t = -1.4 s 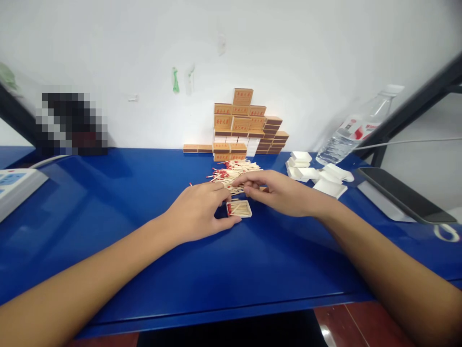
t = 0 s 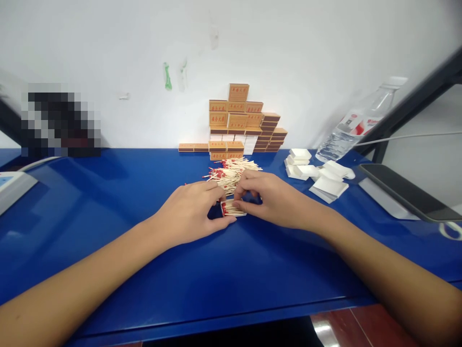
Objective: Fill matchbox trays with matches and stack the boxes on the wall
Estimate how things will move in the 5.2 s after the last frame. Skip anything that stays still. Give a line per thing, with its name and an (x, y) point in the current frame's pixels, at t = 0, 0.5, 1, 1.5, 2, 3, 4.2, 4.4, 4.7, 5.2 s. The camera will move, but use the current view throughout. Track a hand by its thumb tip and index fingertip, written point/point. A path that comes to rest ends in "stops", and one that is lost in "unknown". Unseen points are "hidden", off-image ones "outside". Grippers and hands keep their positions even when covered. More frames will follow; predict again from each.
left hand: (232, 217)/(221, 208) (228, 217)/(221, 210) (227, 219)/(223, 212) (226, 222)/(221, 215) (227, 221)/(222, 213) (229, 220)/(223, 212) (206, 187)/(206, 185) (191, 179)/(196, 177) (173, 180)/(186, 177) (189, 192)/(185, 194)
right hand: (236, 203)/(238, 206) (237, 214)/(237, 217) (233, 213)/(232, 216) (233, 220)/(235, 222) (232, 215)/(239, 218) (237, 209)/(241, 212) (234, 181)/(230, 181) (229, 182)/(229, 186) (208, 192)/(213, 191) (213, 185)/(214, 185)

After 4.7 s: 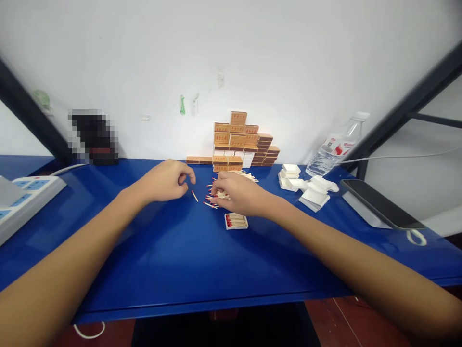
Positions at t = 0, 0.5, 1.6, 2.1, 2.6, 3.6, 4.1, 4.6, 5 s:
white matchbox tray: (236, 221) (236, 221) (236, 222) (238, 221) (234, 204) (233, 193) (231, 194) hidden hidden
orange matchbox sleeve: hidden hidden hidden hidden (261, 202) (253, 192) (245, 194) (239, 193) (199, 158)
left hand: (183, 187)/(194, 186) (196, 198)/(192, 200) (205, 193)/(202, 195) (230, 214)/(223, 201) (231, 213)/(228, 200) (229, 199)/(229, 186) (235, 203)/(234, 185) (236, 202)/(242, 184) (199, 163)/(194, 162)
right hand: (212, 199)/(217, 198) (217, 193)/(218, 193) (240, 220)/(244, 224) (249, 208)/(251, 212) (262, 211)/(262, 201) (253, 203)/(247, 188) (245, 204)/(234, 186) (229, 211)/(238, 166) (250, 184)/(250, 161)

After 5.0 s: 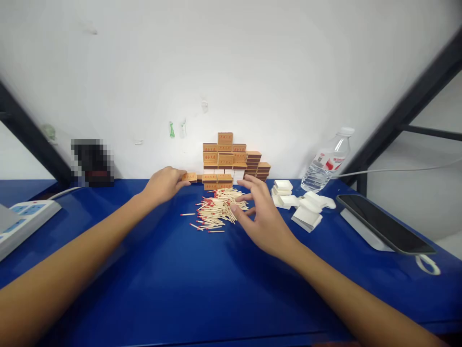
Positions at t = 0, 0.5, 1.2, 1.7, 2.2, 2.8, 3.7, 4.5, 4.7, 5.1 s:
white matchbox tray: (307, 219) (307, 219) (304, 217) (217, 253) (213, 251) (213, 251) (212, 253) (212, 254) (214, 258) (212, 261)
left hand: (189, 182)/(184, 182) (191, 177)/(193, 174) (183, 196)/(184, 195) (203, 241)/(203, 229) (191, 226)/(196, 223) (195, 230)/(198, 228) (195, 262)/(199, 247) (206, 263)/(205, 250) (209, 275)/(203, 251) (194, 231)/(198, 228)
right hand: (231, 207)/(233, 183) (256, 186)/(253, 187) (308, 226)/(312, 217) (217, 267)/(214, 248) (212, 230)/(217, 231) (223, 227)/(229, 232) (219, 253)/(219, 254) (219, 234)/(221, 238) (214, 237)/(218, 235) (217, 234)/(222, 237)

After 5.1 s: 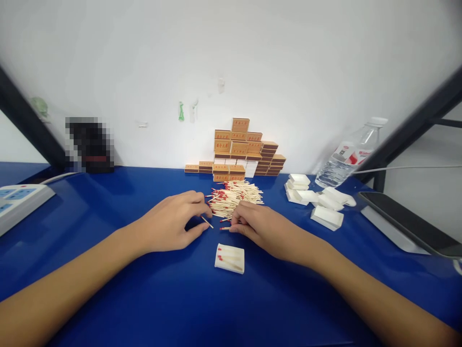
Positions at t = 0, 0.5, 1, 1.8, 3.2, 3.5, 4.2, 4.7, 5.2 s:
white matchbox tray: (230, 258) (230, 258) (232, 257) (229, 249) (226, 244) (226, 244) (229, 244) (227, 240) (221, 247)
red-tipped matchstick: (207, 222) (225, 229) hidden hidden hidden hidden hidden hidden hidden
left hand: (207, 223)/(210, 220) (224, 227)/(220, 231) (236, 244)/(227, 255) (230, 264)/(227, 241) (225, 254)/(217, 243) (224, 255)/(215, 242) (223, 254)/(218, 241) (221, 250)/(215, 239) (211, 258)/(203, 247)
right hand: (232, 227)/(238, 231) (237, 226)/(244, 232) (244, 216)/(250, 224) (242, 224)/(247, 228) (231, 245)/(232, 251) (234, 245)/(235, 251) (237, 220)/(240, 221) (236, 227)/(242, 232) (215, 221)/(220, 220)

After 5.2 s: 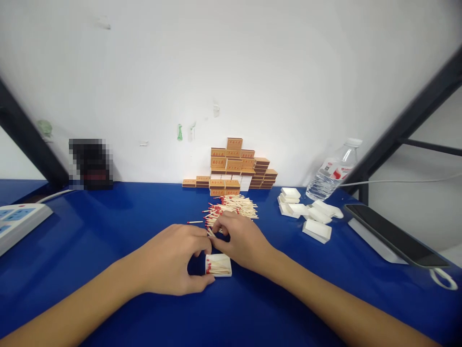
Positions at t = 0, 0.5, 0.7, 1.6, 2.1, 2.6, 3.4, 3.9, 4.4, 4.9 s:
white matchbox tray: (219, 265) (217, 253) (221, 253) (224, 253) (224, 256) (226, 256) (226, 256) (222, 256) stops
red-tipped matchstick: (212, 234) (231, 238) (227, 239) hidden hidden hidden hidden hidden hidden hidden
left hand: (210, 277)/(201, 265) (211, 264)/(204, 256) (215, 263)/(207, 254) (218, 263)/(212, 253) (217, 265)/(211, 255) (196, 221)/(196, 218) (226, 252)/(224, 256) (226, 270)/(218, 251) (212, 231)/(209, 229) (211, 231)/(209, 232)
right hand: (213, 238)/(218, 237) (237, 236)/(239, 240) (233, 240)/(236, 244) (229, 248)/(233, 254) (231, 250)/(232, 258) (230, 234)/(232, 236) (236, 225)/(237, 229) (226, 236)/(227, 236) (233, 232)/(237, 236) (229, 233)/(230, 234)

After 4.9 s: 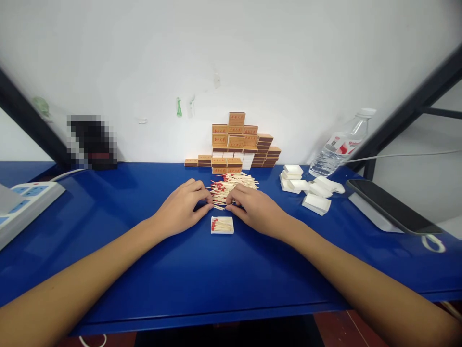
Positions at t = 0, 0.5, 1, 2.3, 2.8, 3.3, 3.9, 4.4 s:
left hand: (213, 204)/(211, 205) (213, 206)/(210, 208) (213, 209)/(209, 211) (216, 211)/(214, 211) (217, 206)/(212, 208) (231, 236)/(223, 222) (225, 233)/(216, 225) (225, 240)/(217, 228)
right hand: (230, 206)/(230, 207) (229, 215)/(232, 219) (233, 209)/(237, 211) (225, 222)/(225, 221) (229, 218)/(233, 222) (233, 210)/(236, 214) (227, 221)/(234, 225) (230, 205)/(230, 201)

